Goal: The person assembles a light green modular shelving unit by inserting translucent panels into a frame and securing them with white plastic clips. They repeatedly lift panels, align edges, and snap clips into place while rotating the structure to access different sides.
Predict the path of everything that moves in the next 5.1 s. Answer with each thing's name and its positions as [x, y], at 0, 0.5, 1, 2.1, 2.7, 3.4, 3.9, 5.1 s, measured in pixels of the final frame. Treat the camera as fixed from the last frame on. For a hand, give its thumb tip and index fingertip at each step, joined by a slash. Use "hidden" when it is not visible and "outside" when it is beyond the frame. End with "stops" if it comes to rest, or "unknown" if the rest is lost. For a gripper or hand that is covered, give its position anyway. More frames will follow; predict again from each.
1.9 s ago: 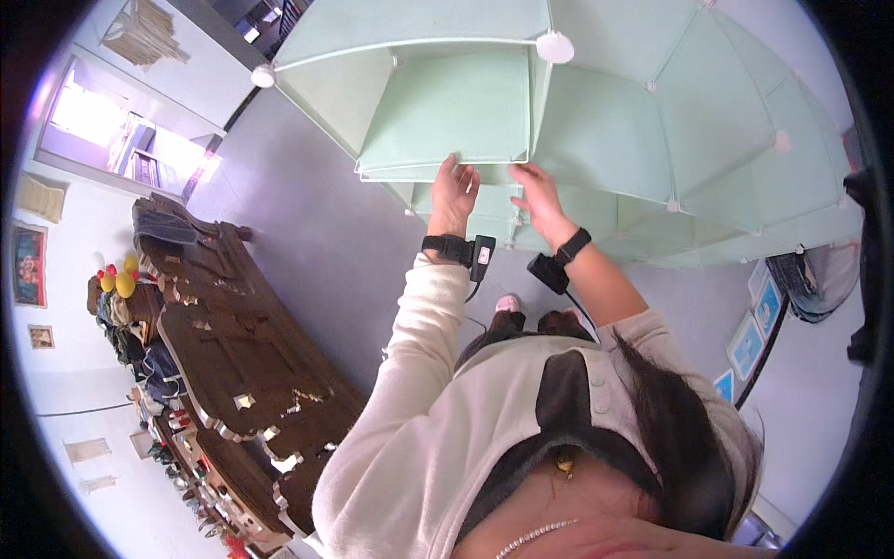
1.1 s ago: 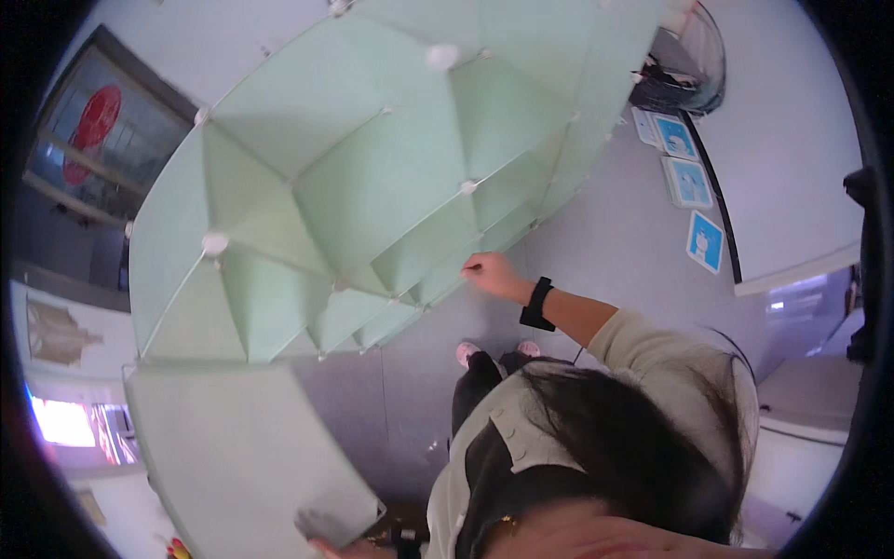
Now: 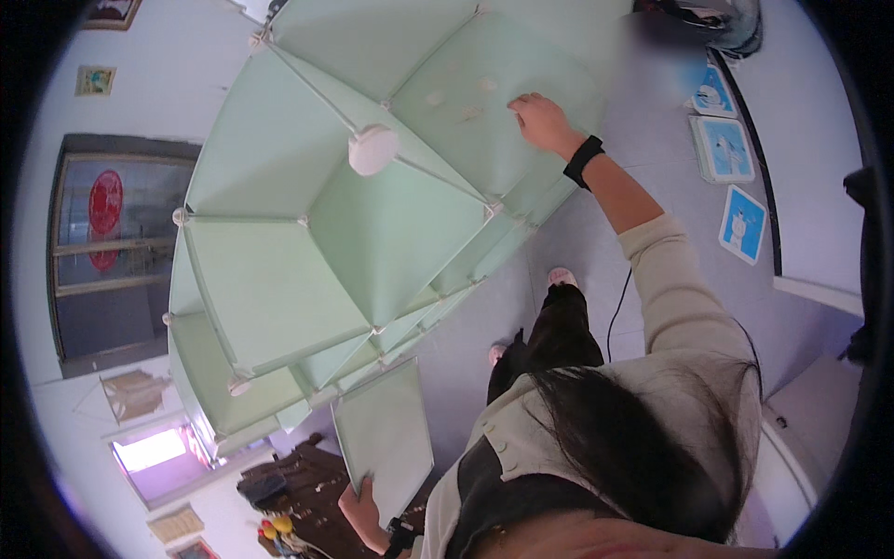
light green square plastic panel: [384, 437] [420, 416] [428, 416] [398, 459] [480, 406] [618, 287] [668, 203] [700, 203]
white round plastic connector clip: [472, 112] [502, 116] [545, 119] [583, 282] [672, 383] hidden hidden [782, 134]
left hand: [368, 480]/[364, 475] [405, 470]/[402, 466] [413, 461]/[410, 459] [387, 491]/[385, 489] [452, 428]/[447, 421] [599, 293]/[589, 285] [660, 212]/[649, 207] [712, 226]/[703, 224]
right hand: [519, 118]/[511, 110] [513, 119]/[502, 114] [560, 129]/[550, 117] [595, 259]/[595, 247] [667, 378]/[667, 374] [753, 338]/[751, 336] [775, 249]/[774, 247] [778, 143]/[774, 140]

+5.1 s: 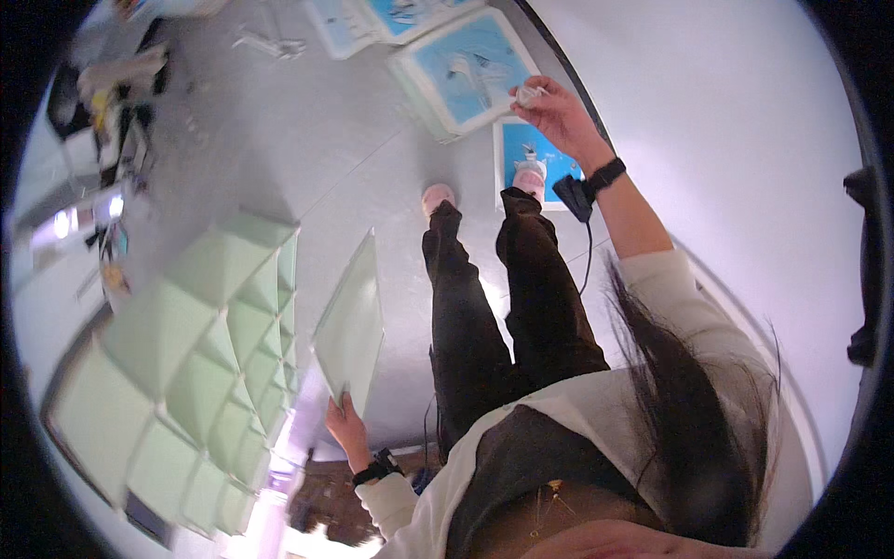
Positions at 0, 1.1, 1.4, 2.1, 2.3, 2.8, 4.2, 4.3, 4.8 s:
light green square plastic panel: [351, 328] [312, 529] [286, 530] [232, 542] [222, 544] outside [204, 504] [202, 505] [197, 506]
white round plastic connector clip: [528, 96] [168, 413] [171, 428] hidden hidden hidden hidden hidden hidden
left hand: [346, 396]/[340, 389] [330, 538]/[330, 539] [316, 548]/[318, 546] [258, 552]/[252, 547] [238, 550]/[231, 544] outside [158, 503]/[152, 496] [160, 497]/[155, 490] [172, 497]/[169, 490]
right hand: [537, 99]/[527, 88] [170, 389]/[156, 381] [225, 438]/[216, 430] [238, 531]/[229, 527] [223, 544]/[212, 537] [219, 553]/[216, 557] [221, 549]/[212, 541] [217, 545]/[208, 538] [211, 544]/[203, 537]

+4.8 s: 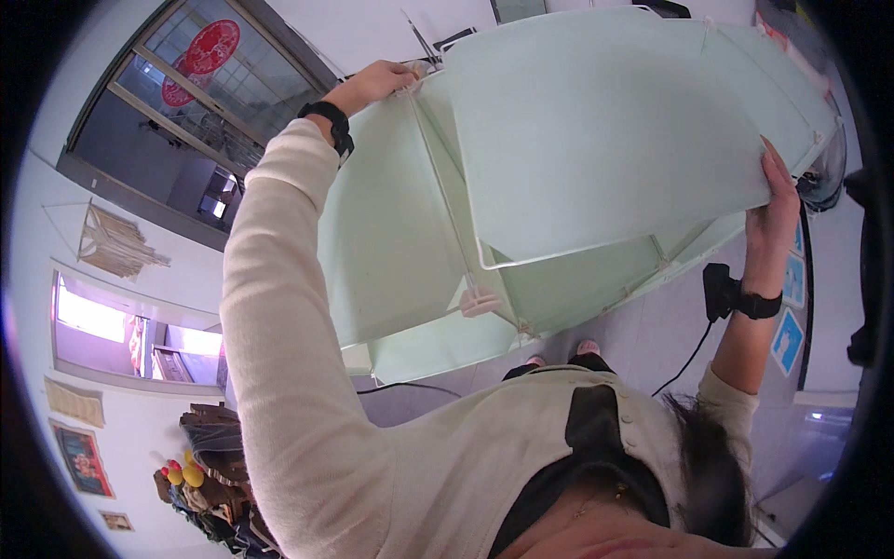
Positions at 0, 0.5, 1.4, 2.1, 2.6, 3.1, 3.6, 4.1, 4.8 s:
light green square plastic panel: [601, 140] [571, 153] [574, 157] [572, 146] [567, 144] [568, 147] [574, 124] [567, 137] [567, 136]
left hand: [414, 77]/[414, 81] [413, 71]/[415, 76] [410, 67]/[415, 74] [418, 72]/[415, 74] [411, 71]/[415, 77] [413, 71]/[401, 79] [407, 69]/[398, 88] stops
right hand: [770, 153]/[758, 137] [751, 143]/[737, 127] [753, 145]/[738, 128] [740, 146]/[728, 130] [731, 142]/[722, 123] [733, 118]/[723, 112] [716, 69]/[707, 73] [710, 86]/[706, 95] [706, 85]/[704, 91]

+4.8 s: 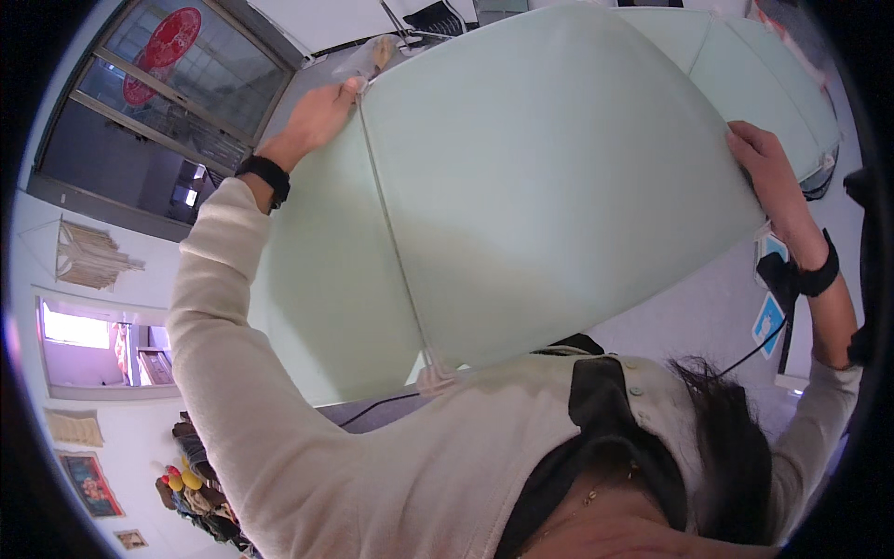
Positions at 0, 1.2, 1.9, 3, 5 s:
light green square plastic panel: [552, 182] [630, 239] [560, 216] [548, 225] [563, 200]
left hand: [355, 78]/[346, 100] [649, 115]/[586, 86] [590, 64]/[540, 35] [558, 63]/[527, 42] [712, 262]/[716, 226]
right hand: [732, 135]/[724, 133] [701, 121]/[687, 137] [567, 42]/[549, 30] [576, 38]/[556, 26] [565, 23]/[554, 28]

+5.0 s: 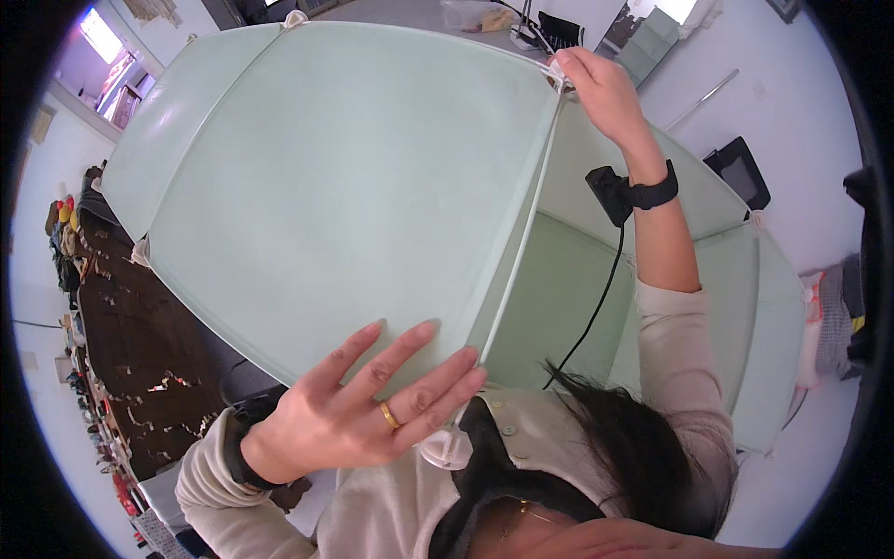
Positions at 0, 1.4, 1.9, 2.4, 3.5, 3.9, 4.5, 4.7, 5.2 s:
light green square plastic panel: [356, 196] [392, 178] [326, 186] [304, 182] [367, 180] [362, 193] [372, 222] [378, 219] [371, 197]
left hand: [428, 394]/[468, 368] [473, 368]/[505, 331] [441, 368]/[486, 322] outside outside/[390, 23] outside/[384, 21] outside/[373, 4] outside/[374, 3] outside/[377, 10]
right hand: [560, 57]/[557, 62] [588, 59]/[579, 59] [580, 59]/[574, 48] [482, 429]/[503, 370] [462, 409]/[468, 400] [479, 434]/[468, 422] [523, 532]/[556, 410] [529, 550]/[541, 420] [508, 446]/[520, 389]

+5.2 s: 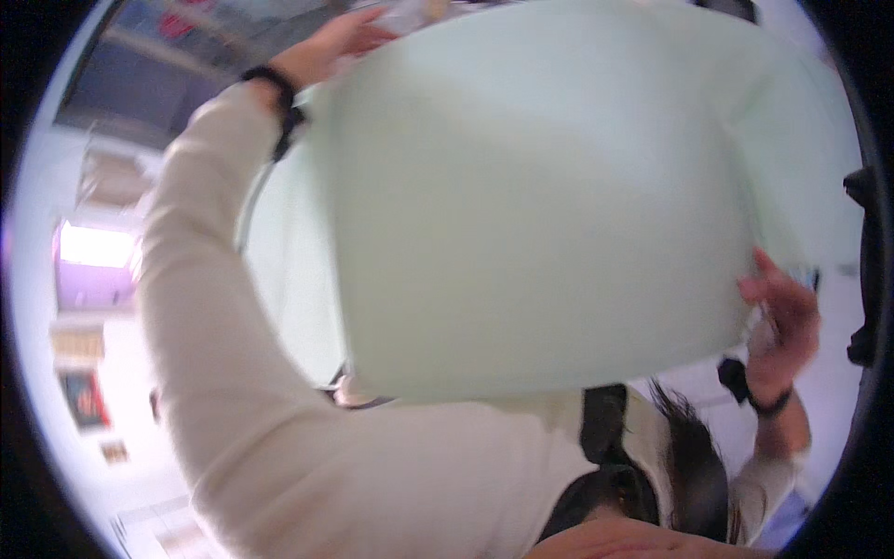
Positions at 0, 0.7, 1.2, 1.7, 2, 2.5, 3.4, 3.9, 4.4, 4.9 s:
light green square plastic panel: [538, 203] [528, 213] [544, 195] [531, 223] [509, 274] [500, 275] [507, 267] [525, 266] [540, 225] [537, 230]
left hand: [380, 13]/[395, 38] [384, 13]/[401, 40] outside [369, 392]/[331, 359] [385, 346]/[352, 355] [377, 356]/[361, 358] [378, 358]/[358, 362] [297, 396]/[281, 305] [245, 381]/[293, 269] [276, 437]/[304, 277]
right hand: [789, 322]/[769, 282] [787, 340]/[756, 279] [785, 292]/[756, 267] [743, 369]/[741, 299] [625, 462]/[620, 435] [403, 363]/[403, 372] [415, 369]/[413, 370] [467, 413]/[450, 383] [777, 325]/[755, 274] [752, 374]/[740, 336]

